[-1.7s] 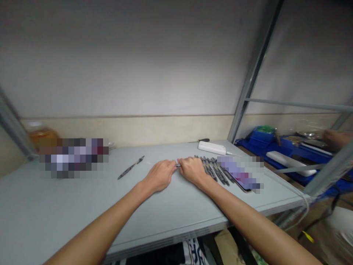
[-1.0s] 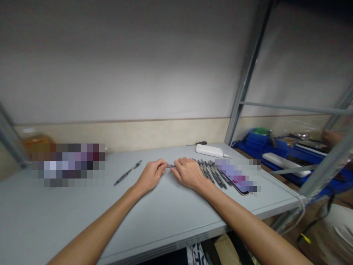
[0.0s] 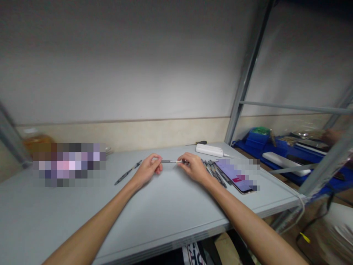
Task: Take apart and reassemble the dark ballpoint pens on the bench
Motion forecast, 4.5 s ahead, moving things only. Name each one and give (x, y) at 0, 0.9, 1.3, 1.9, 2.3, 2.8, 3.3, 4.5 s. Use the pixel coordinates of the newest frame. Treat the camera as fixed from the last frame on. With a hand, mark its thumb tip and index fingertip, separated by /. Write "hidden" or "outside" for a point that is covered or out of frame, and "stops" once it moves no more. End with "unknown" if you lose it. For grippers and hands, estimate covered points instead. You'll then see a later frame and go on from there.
dark ballpoint pen: (173, 161) (170, 158) (169, 159) (167, 154) (167, 155) (168, 156) (167, 156) (169, 159)
left hand: (163, 159)/(162, 162) (158, 156)/(157, 159) (156, 154)/(153, 167) (149, 152)/(147, 165) (148, 152)/(147, 164) (150, 152)/(148, 165) (149, 152)/(148, 165) (154, 154)/(151, 169)
right hand: (180, 164)/(178, 163) (181, 159)/(180, 164) (181, 160)/(179, 157) (186, 154)/(185, 153) (187, 154)/(185, 153) (186, 155)/(184, 155) (187, 155)/(185, 154) (181, 161)/(179, 158)

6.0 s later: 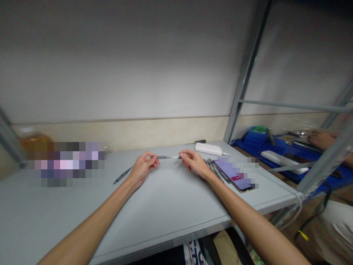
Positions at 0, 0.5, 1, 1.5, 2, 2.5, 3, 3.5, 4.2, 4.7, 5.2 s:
dark ballpoint pen: (169, 157) (169, 157) (170, 160) (170, 161) (171, 159) (175, 174) (176, 171) (177, 182) (176, 163) (192, 160) (192, 159)
left hand: (159, 158)/(155, 159) (159, 157)/(155, 159) (159, 158)/(155, 160) (161, 159)/(157, 160) (163, 158)/(159, 161) (171, 176)/(173, 175) (173, 167)/(173, 173) (181, 172)/(172, 179) (169, 168)/(169, 169) (160, 168)/(158, 168) (159, 168)/(156, 171)
right hand: (181, 155)/(179, 158) (180, 157)/(178, 157) (177, 163)/(177, 161) (179, 160)/(181, 168) (176, 166)/(177, 158) (176, 172)/(177, 173) (177, 172)/(177, 174) (166, 197)/(177, 190) (181, 163)/(178, 159) (193, 136)/(192, 146) (192, 137)/(197, 144)

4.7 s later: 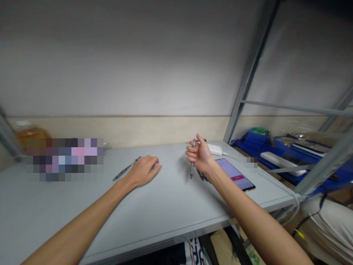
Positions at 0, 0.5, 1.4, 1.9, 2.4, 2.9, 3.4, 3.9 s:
dark ballpoint pen: (193, 159) (194, 158) (190, 159) (189, 162) (194, 164) (195, 164) stops
dark ballpoint pen: (127, 169) (127, 169) (127, 169) (127, 169) (127, 169) (127, 169) (125, 170) (164, 165)
left hand: (161, 166)/(158, 166) (159, 166)/(156, 168) (159, 168)/(158, 171) (161, 169)/(160, 172) (160, 169)/(159, 172) (145, 164)/(145, 160) (141, 164)/(143, 160) (158, 165)/(160, 162)
right hand: (195, 135)/(194, 144) (194, 135)/(198, 143) (188, 141)/(185, 143) (186, 157)/(185, 156) (192, 159)/(190, 155) (185, 158)/(183, 153) (180, 159)/(176, 157) (170, 170)/(167, 163)

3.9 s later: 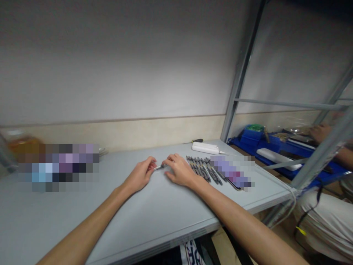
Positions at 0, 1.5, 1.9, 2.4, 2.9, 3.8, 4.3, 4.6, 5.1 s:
dark ballpoint pen: (159, 168) (162, 170) (159, 165) (160, 163) (160, 161) (160, 159) (159, 156) (159, 155) (159, 153)
left hand: (154, 168)/(156, 164) (155, 171)/(154, 175) (154, 165)/(155, 168) (152, 161)/(153, 167) (150, 159)/(154, 164) (150, 156)/(147, 166) (141, 151)/(138, 166) (139, 150)/(137, 165) (138, 150)/(136, 164)
right hand: (167, 172)/(163, 165) (165, 168)/(168, 170) (165, 165)/(167, 167) (167, 163)/(169, 169) (169, 161)/(167, 161) (170, 157)/(168, 159) (176, 152)/(175, 156) (180, 151)/(179, 155) (181, 149)/(180, 154)

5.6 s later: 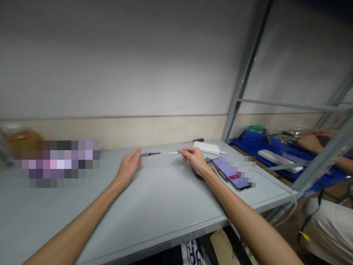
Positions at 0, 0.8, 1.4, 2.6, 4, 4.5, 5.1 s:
dark ballpoint pen: (161, 153) (160, 154) (159, 155) (166, 159) stops
left hand: (141, 148)/(139, 163) (142, 149)/(140, 164) (143, 150)/(140, 165) (157, 161)/(154, 164) (154, 158)/(150, 159) (153, 158)/(149, 161) (151, 158)/(146, 162)
right hand: (180, 150)/(179, 155) (180, 151)/(178, 154) (178, 152)/(177, 157) (173, 155)/(174, 164) (173, 159)/(172, 152) (172, 159)/(170, 157) (170, 163)/(169, 158)

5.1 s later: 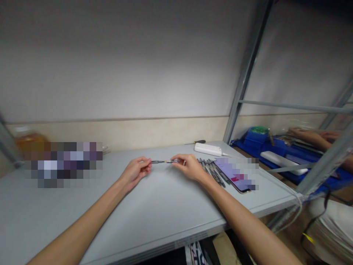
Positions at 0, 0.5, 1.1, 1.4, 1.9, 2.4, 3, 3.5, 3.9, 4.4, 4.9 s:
dark ballpoint pen: (165, 162) (167, 165) (168, 162) (168, 163) (173, 162) (170, 162) (173, 160) (197, 162) stops
left hand: (153, 161)/(148, 164) (157, 166)/(153, 167) (157, 161)/(158, 164) (155, 165)/(156, 166) (156, 171)/(165, 170) (157, 164)/(156, 168) (166, 171)/(166, 170) (165, 174)/(167, 172) (166, 175)/(167, 175) stops
right hand: (171, 165)/(170, 160) (175, 161)/(176, 170) (176, 158)/(177, 166) (175, 159)/(176, 168) (179, 156)/(181, 165) (177, 156)/(178, 165) (182, 150)/(181, 151) (200, 141)/(202, 152) stops

